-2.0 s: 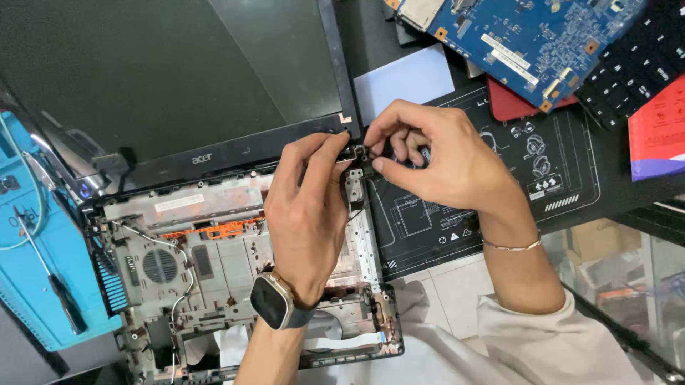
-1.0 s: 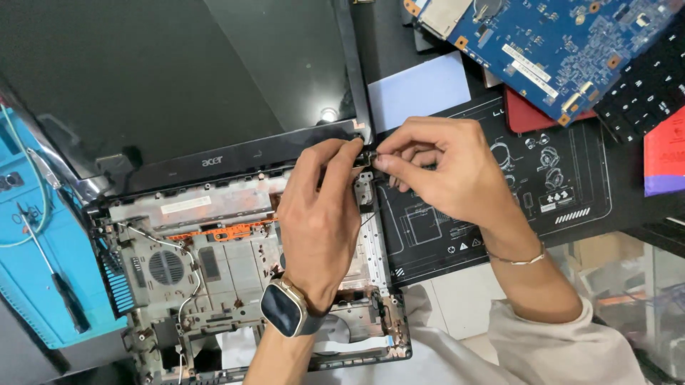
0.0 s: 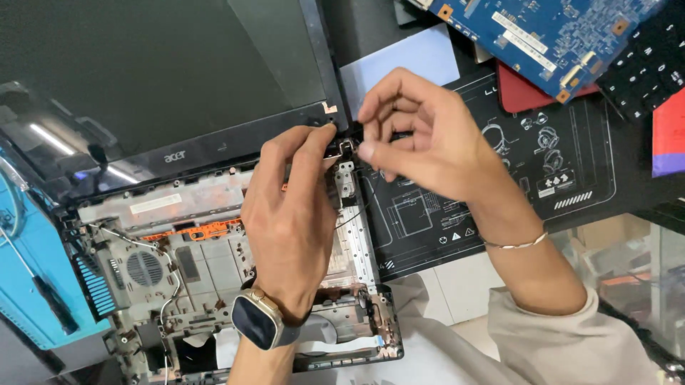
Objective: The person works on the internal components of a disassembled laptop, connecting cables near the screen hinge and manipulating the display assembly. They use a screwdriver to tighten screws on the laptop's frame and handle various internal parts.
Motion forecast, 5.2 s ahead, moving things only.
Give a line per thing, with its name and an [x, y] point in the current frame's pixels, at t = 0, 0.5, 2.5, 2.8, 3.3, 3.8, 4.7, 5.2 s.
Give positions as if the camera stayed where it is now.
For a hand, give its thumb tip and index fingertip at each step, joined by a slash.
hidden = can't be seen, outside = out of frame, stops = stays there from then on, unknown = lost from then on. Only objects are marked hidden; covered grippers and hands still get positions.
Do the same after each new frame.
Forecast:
disassembled Acer laptop: [184, 182] [201, 198] [198, 208] [191, 209] [192, 210] [196, 200] stops
thin black antenna cable: [359, 212] [359, 212] [325, 231] [328, 221] [332, 223] [337, 219] [336, 223] [336, 230]
left hand: [313, 170]/[325, 128] [321, 172]/[330, 134] [228, 173]/[252, 144] [257, 215]/[259, 168] [274, 211]/[275, 166] [281, 198]/[284, 159] [292, 175]/[298, 143] [296, 185]/[312, 149]
right hand: [363, 150]/[363, 119] [360, 144]/[336, 95] [358, 118]/[353, 106] [367, 110]/[368, 103] [364, 109]/[360, 102] [367, 104]/[360, 95] [359, 111]/[368, 111] [357, 118]/[366, 120]

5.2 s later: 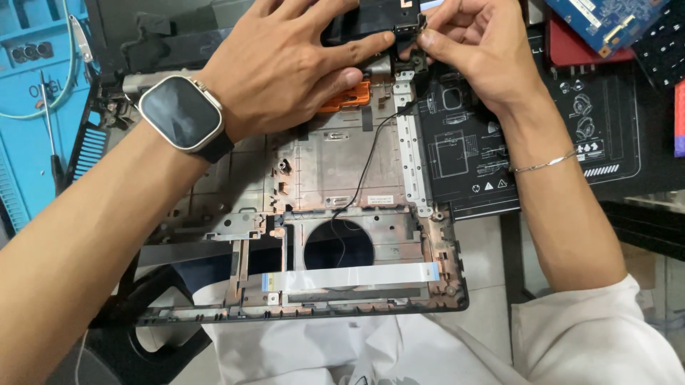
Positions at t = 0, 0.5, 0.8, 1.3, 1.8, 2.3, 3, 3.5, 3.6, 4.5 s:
thin black antenna cable: [375, 144] [370, 147] [368, 149] [366, 151] [374, 153] [368, 160] [381, 165] [373, 163] [373, 161] [372, 169]
right hand: [418, 37]/[426, 41] [418, 42]/[425, 38] [416, 44]/[423, 39] [413, 47]/[422, 44] [415, 50]/[423, 46] [411, 63]/[417, 54] [419, 62]/[422, 54] [412, 62]/[414, 59] [411, 63]/[413, 59] [408, 70]/[409, 64]

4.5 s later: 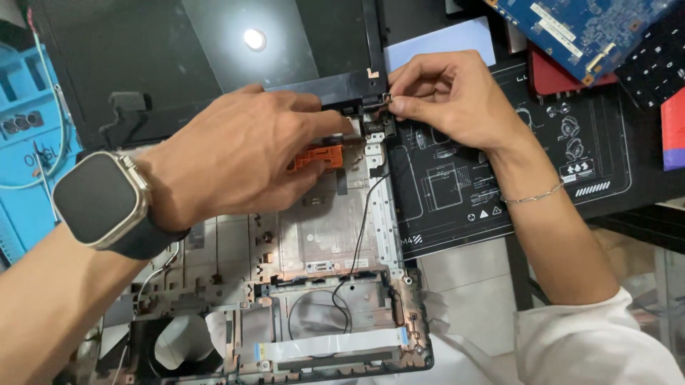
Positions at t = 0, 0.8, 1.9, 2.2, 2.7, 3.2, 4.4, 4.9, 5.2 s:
disassembled Acer laptop: [230, 134] [218, 126] [220, 123] [217, 120] [212, 126] [207, 111] [222, 133] [213, 121] [217, 117]
thin black antenna cable: [367, 203] [362, 204] [368, 204] [365, 202] [369, 204] [367, 202] [377, 201] [495, 198] [511, 211]
left hand: [312, 171]/[341, 129] [280, 98]/[301, 59] [269, 134]/[330, 94] [274, 130]/[337, 94] [256, 135]/[312, 93] [289, 80]/outside [279, 159]/[293, 123] [267, 143]/[276, 107] [270, 141]/[279, 106]

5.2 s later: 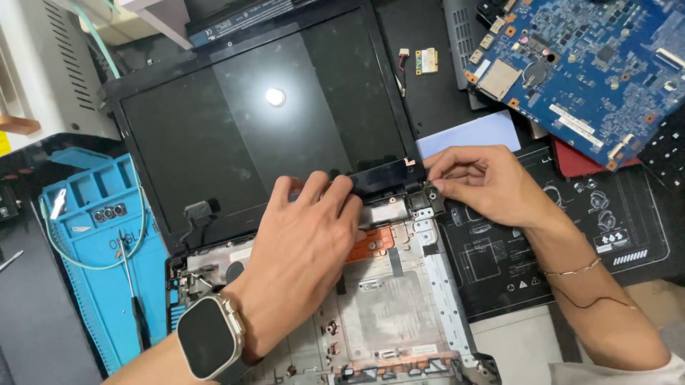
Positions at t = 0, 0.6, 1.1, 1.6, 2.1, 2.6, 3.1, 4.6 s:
disassembled Acer laptop: [287, 225] [296, 229] [301, 227] [304, 244] [302, 248] [301, 249] [298, 248] [291, 249]
thin black antenna cable: [551, 283] [567, 295] [572, 300] [571, 293] [569, 295] [568, 297] [562, 291] [561, 297]
left hand: [335, 248]/[341, 221] [378, 237]/[362, 210] [385, 243]/[366, 220] [420, 226]/[403, 200] [424, 200]/[416, 197] [406, 196]/[407, 183] [379, 201]/[386, 184] [299, 282]/[351, 203]

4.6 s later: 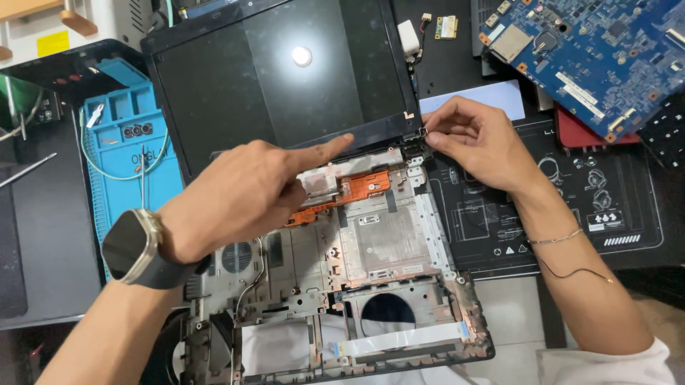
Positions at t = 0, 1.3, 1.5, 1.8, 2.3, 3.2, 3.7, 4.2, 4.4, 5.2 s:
disassembled Acer laptop: [291, 171] [299, 168] stops
left hand: [294, 192]/[353, 127] [329, 159]/[375, 134] [327, 162]/[372, 137] [326, 159]/[371, 138] [373, 143]/[366, 114] [381, 140]/[387, 114] [378, 139]/[383, 115] stops

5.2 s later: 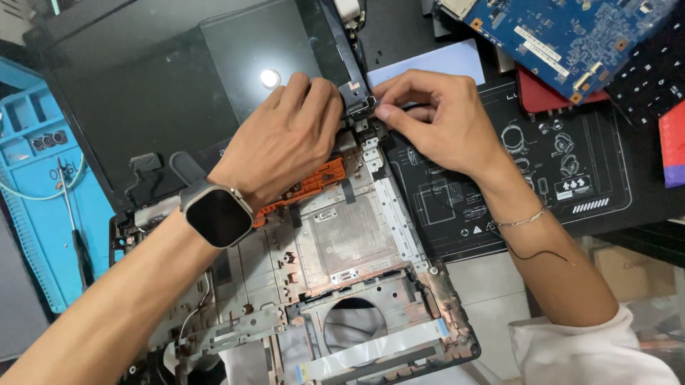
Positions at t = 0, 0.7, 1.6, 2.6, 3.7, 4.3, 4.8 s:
thin black antenna cable: [501, 233] [501, 231] [427, 167] [473, 133] [491, 165] [382, 110] [375, 117]
right hand: [383, 109]/[382, 105] [383, 109]/[383, 105] [454, 192]/[463, 179] [505, 127]/[498, 145] [517, 154]/[515, 156] [380, 113]/[397, 110] [386, 119]/[390, 115]

